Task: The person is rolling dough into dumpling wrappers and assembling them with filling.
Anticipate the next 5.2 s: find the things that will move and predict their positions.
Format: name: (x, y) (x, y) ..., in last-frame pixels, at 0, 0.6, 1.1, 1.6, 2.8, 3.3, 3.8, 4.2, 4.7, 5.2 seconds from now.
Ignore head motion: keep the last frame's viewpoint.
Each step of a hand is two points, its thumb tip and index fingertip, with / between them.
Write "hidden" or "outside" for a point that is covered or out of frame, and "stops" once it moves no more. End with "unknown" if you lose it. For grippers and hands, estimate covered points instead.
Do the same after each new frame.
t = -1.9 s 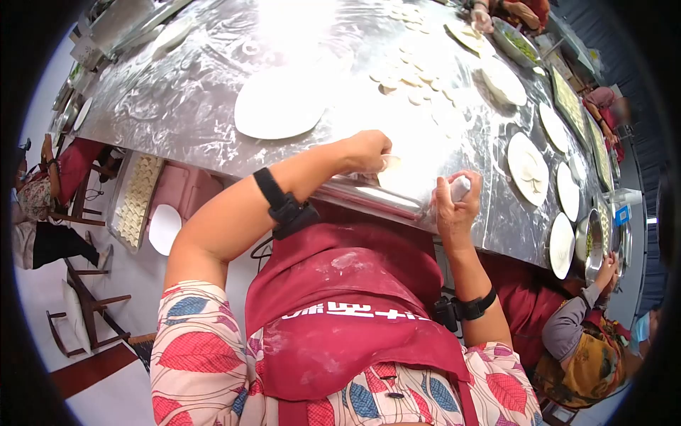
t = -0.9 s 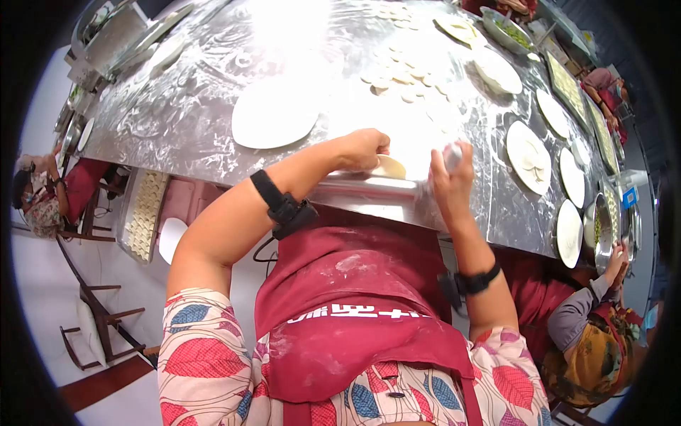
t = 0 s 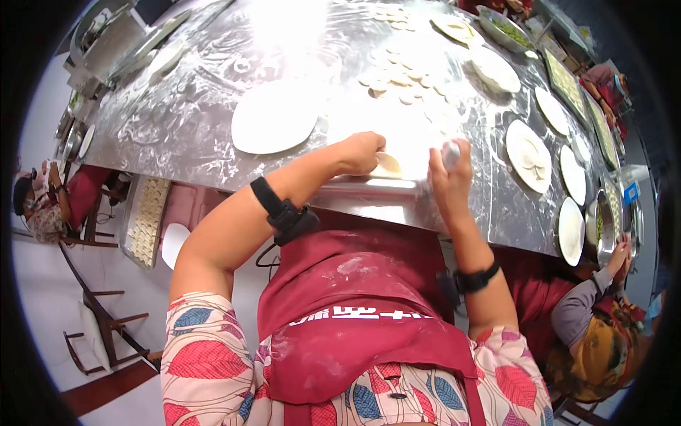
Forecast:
steel rolling pin with upright handle: (366, 189) (370, 168) (355, 193) (359, 187) (381, 187) (372, 175) (372, 175) (372, 171) (369, 186) (367, 199)
round dough wrapper: (384, 165) (384, 155) (307, 113) (271, 108) stops
round dough wrapper: hidden hidden (367, 75) hidden (389, 174) (391, 164) (389, 158) (388, 153) (383, 164) (383, 170)
left hand: (376, 160)/(379, 155) (387, 156)/(377, 152) (304, 101)/(302, 93) (373, 79)/(375, 72) (381, 170)/(380, 165) (387, 161)/(386, 157) (384, 156)/(386, 151) (384, 154)/(383, 150) (380, 162)/(377, 157) (375, 161)/(375, 157)
right hand: (434, 150)/(447, 145) (426, 123)/(437, 115) (438, 168)/(448, 164) (437, 166)/(452, 159) (435, 154)/(447, 150) (429, 134)/(440, 129) (428, 134)/(442, 127) (424, 126)/(439, 118) (433, 150)/(448, 141) (435, 176)/(449, 166)

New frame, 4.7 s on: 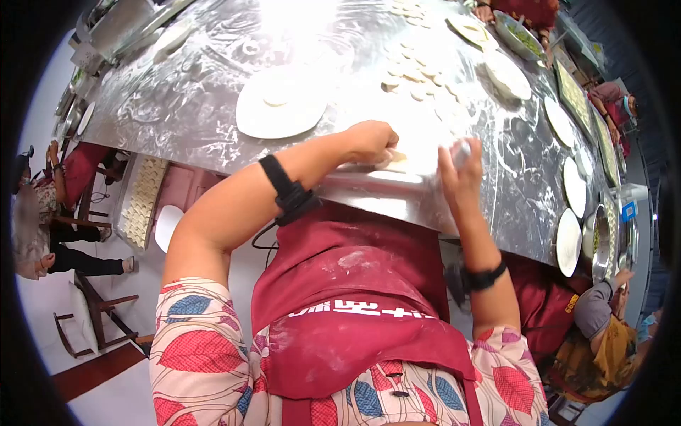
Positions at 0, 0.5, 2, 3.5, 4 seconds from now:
steel rolling pin with upright handle: (376, 180) (373, 193) (374, 185) (361, 191) (361, 186)
round dough wrapper: (392, 159) (390, 164) (386, 160) (355, 133) (278, 99)
left hand: (388, 156)/(386, 151) (384, 155)/(383, 150) (386, 155)/(386, 150) (352, 127)/(354, 117) (374, 84)/(378, 67)
right hand: (444, 149)/(460, 141) (444, 175)/(459, 166) (443, 157)/(459, 151) (444, 175)/(459, 171) (445, 173)/(458, 167)

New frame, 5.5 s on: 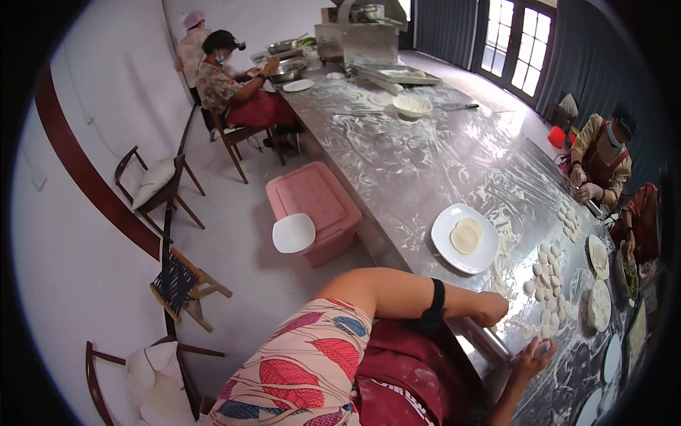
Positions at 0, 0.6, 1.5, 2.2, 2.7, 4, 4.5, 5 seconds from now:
steel rolling pin with upright handle: (491, 340) (487, 338) (479, 340) (484, 332) (489, 329) (490, 354) (477, 345) (479, 338)
round dough wrapper: hidden hidden (488, 329) (499, 330) (503, 329) (489, 330) (491, 326) (499, 326)
left hand: (487, 326)/(489, 324) (493, 329)/(494, 326) (494, 325)/(493, 318) (498, 325)/(497, 322) (504, 327)/(501, 323) (499, 328)/(498, 323) (501, 321)/(501, 318) (503, 318)/(500, 312)
right hand: (538, 340)/(545, 339) (537, 340)/(545, 339) (528, 352)/(537, 352) (537, 333)/(547, 334) (539, 331)/(548, 331) (521, 361)/(533, 361) (518, 365)/(529, 366) (530, 348)/(539, 350)

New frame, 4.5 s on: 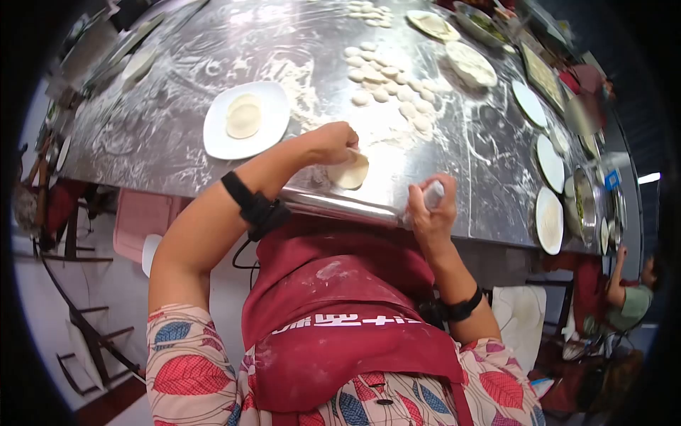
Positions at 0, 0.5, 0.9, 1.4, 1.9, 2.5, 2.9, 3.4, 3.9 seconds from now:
steel rolling pin with upright handle: (343, 208) (340, 196) (340, 198) (342, 199) (341, 199) (329, 200) (367, 204) (375, 213) (374, 204)
round dough wrapper: (349, 169) (358, 161) (356, 166) (352, 169) (361, 174) (258, 120) stops
round dough wrapper: (360, 98) (360, 98) (360, 98) (360, 98) (360, 98) (360, 98) (362, 121) (366, 158) (356, 178)
left hand: (350, 158)/(350, 153) (351, 153)/(344, 149) (354, 152)/(349, 149) (350, 154)/(352, 152) (353, 171)/(349, 164) (274, 86)/(271, 77) (368, 118)/(374, 108) (369, 161)/(369, 160) (354, 176)/(352, 173)
right hand: (414, 186)/(428, 179) (412, 159)/(425, 153) (413, 162)/(426, 156) (412, 166)/(427, 159) (414, 167)/(426, 160) (414, 178)/(427, 172) (408, 184)/(420, 177) (413, 185)/(429, 169) (412, 165)/(430, 153)

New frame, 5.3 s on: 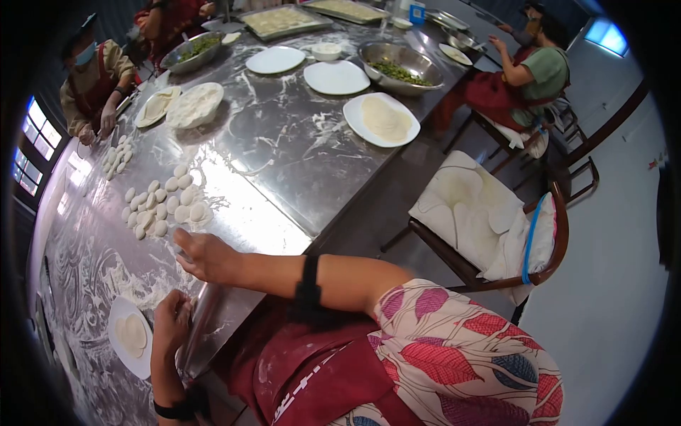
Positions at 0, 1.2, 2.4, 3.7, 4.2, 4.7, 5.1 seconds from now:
steel rolling pin with upright handle: (195, 325) (212, 335) (193, 314) (204, 334) (205, 325) (190, 300) (194, 315)
round dough wrapper: (189, 307) (198, 308) (186, 300) (193, 312) (190, 310) (175, 310) (172, 307)
left hand: (187, 306)/(185, 306) (189, 309)/(189, 309) (186, 302)/(185, 303) (186, 312)/(185, 313) (182, 316)/(179, 311) (168, 311)/(167, 306) (165, 309)/(164, 303)
right hand: (181, 260)/(180, 237) (206, 281)/(204, 260) (177, 255)/(175, 236) (197, 272)/(195, 251) (217, 292)/(215, 272) (210, 288)/(202, 265) (208, 282)/(201, 264)

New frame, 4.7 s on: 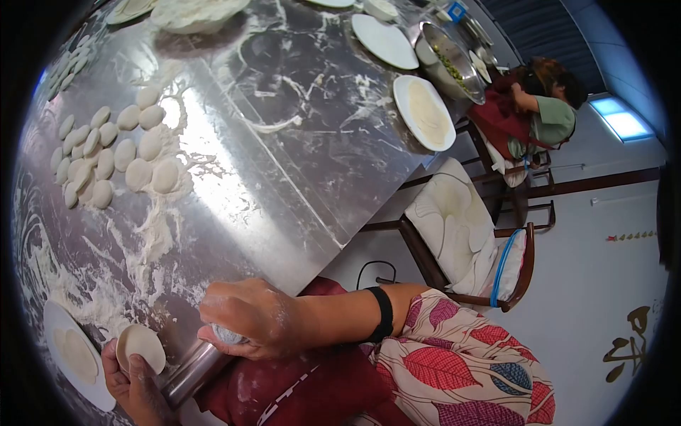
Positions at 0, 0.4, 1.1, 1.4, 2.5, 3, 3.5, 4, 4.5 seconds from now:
steel rolling pin with upright handle: (191, 374) (205, 395) (220, 405) (216, 400) (220, 406) (195, 369) (185, 383) (194, 393) (192, 392)
round dough wrapper: (140, 349) (138, 343) (114, 342) (114, 343) (120, 334) (121, 336) (71, 350) (78, 366) (78, 366)
left hand: (131, 352)/(124, 336) (127, 354)/(121, 337) (113, 363)/(99, 334) (112, 360)/(100, 331) (120, 344)/(105, 320) (100, 356)/(103, 335) (69, 374)/(54, 351) (156, 384)/(146, 379) (148, 367)/(151, 380)
right hand: (212, 337)/(204, 313) (208, 330)/(206, 316) (207, 330)/(208, 311) (204, 323)/(207, 307) (208, 330)/(210, 317) (207, 305)/(206, 293) (198, 317)/(202, 309) (195, 317)/(202, 309) (190, 315)/(198, 307)

